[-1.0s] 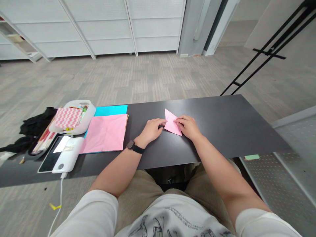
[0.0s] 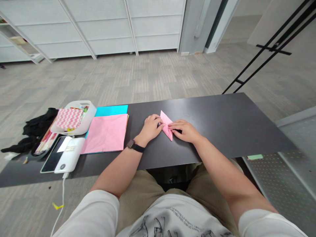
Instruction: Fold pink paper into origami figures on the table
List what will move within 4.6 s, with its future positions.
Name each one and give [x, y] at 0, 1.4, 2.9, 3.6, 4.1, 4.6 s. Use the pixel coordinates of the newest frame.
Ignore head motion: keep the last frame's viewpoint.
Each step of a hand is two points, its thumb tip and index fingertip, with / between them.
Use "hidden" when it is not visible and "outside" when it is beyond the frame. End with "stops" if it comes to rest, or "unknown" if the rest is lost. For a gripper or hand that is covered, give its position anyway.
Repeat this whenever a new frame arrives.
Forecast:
folded pink origami paper: [166, 124] [170, 119] [170, 119] [170, 118] [169, 121] [169, 125]
left hand: [163, 125]/[163, 125] [166, 128]/[170, 126] [166, 128]/[169, 125] [168, 132]/[169, 128] [165, 124]/[166, 121] [164, 125]/[166, 122]
right hand: [173, 131]/[167, 130] [174, 126]/[169, 123] [175, 126]/[169, 123] [174, 126]/[169, 120] [173, 128]/[168, 123] [172, 127]/[169, 119]

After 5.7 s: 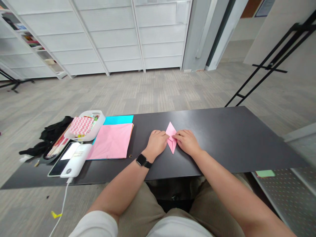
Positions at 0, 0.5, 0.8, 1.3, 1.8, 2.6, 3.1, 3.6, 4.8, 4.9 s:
left hand: [167, 139]/[169, 140] [170, 144]/[173, 142] [169, 145]/[173, 141] [166, 144]/[169, 140] [168, 144]/[170, 139] [169, 145]/[168, 135] [168, 147]/[170, 134] [166, 148]/[168, 146] [172, 152]/[171, 150] [171, 153]/[171, 150]

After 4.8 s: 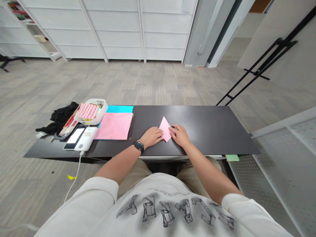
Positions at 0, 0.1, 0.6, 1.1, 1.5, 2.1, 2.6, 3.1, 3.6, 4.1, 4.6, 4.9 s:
folded pink origami paper: [165, 129] [166, 129] [166, 129] [165, 129] [165, 129] [165, 128] [165, 128] [165, 131] [166, 133] [166, 135] [165, 133] [165, 133]
left hand: [164, 138]/[164, 137] [163, 138]/[163, 137] [163, 138]/[162, 136] [163, 138]/[162, 136] [163, 138]/[163, 137] [162, 135]/[162, 134] [164, 139]/[163, 134] [160, 136]/[164, 132] [160, 135]/[163, 134] [162, 132]/[158, 134] [162, 128]/[161, 126] [161, 127]/[161, 121]

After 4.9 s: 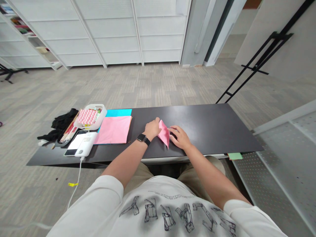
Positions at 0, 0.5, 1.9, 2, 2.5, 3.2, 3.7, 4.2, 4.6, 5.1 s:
left hand: [160, 129]/[159, 122] [159, 129]/[164, 125] [153, 133]/[154, 133] [153, 134]/[154, 134] [157, 135]/[155, 136] [162, 135]/[159, 135] [162, 133]/[160, 133] [161, 133]/[159, 131] [162, 138]/[165, 136] [163, 142]/[166, 137]
right hand: [170, 136]/[167, 130] [169, 136]/[167, 129] [174, 132]/[172, 131] [175, 131]/[173, 131] [175, 130]/[174, 130] [174, 131]/[173, 131] [173, 133]/[171, 130] [167, 139]/[164, 136] stops

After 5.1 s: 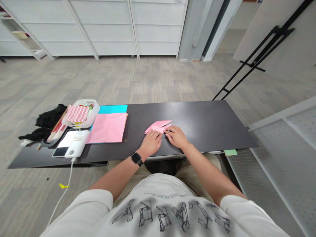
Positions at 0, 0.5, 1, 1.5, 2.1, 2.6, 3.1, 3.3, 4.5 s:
left hand: [161, 141]/[164, 135] [160, 140]/[164, 136] [161, 140]/[164, 135] [163, 141]/[165, 134] [161, 142]/[161, 134] [157, 143]/[157, 134] [156, 143]/[155, 134] [155, 142]/[153, 133] [155, 129]/[159, 124]
right hand: [166, 135]/[162, 132] [171, 130]/[168, 127] [175, 127]/[174, 123] [167, 134]/[163, 132] [166, 135]/[162, 132] [167, 135]/[163, 132] [166, 136]/[162, 132] [166, 136]/[163, 132] [166, 132]/[165, 130]

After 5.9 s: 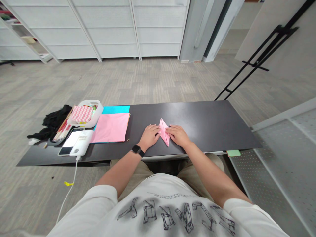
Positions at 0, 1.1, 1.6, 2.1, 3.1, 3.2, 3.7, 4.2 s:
left hand: [160, 133]/[162, 130] [159, 134]/[161, 130] [162, 124]/[162, 120] [159, 128]/[163, 123] [166, 151]/[168, 146] [166, 151]/[169, 147] [165, 148]/[168, 145] [163, 141]/[163, 134]

